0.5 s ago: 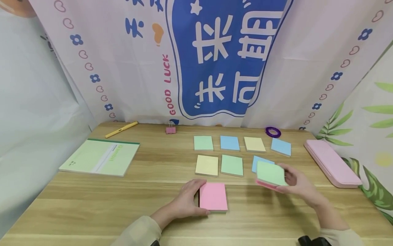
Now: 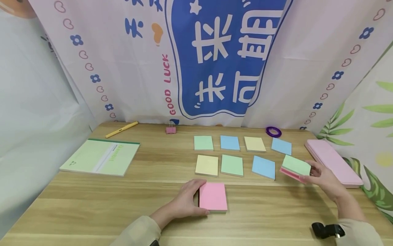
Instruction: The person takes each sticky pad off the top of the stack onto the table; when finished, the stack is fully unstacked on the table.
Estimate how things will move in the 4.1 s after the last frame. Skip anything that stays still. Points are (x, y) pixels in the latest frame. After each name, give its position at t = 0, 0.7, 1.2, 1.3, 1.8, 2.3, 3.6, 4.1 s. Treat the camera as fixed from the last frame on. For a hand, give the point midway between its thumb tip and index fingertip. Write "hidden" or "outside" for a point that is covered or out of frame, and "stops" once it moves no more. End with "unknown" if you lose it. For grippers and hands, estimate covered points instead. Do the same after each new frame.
pink sticky pad: (213, 196) (213, 196) (213, 196) (213, 196) (213, 196) (213, 195) (240, 194) (262, 195)
right hand: (297, 168) (293, 171) (293, 166) (290, 165) (254, 167) (216, 189) (238, 192) (259, 195)

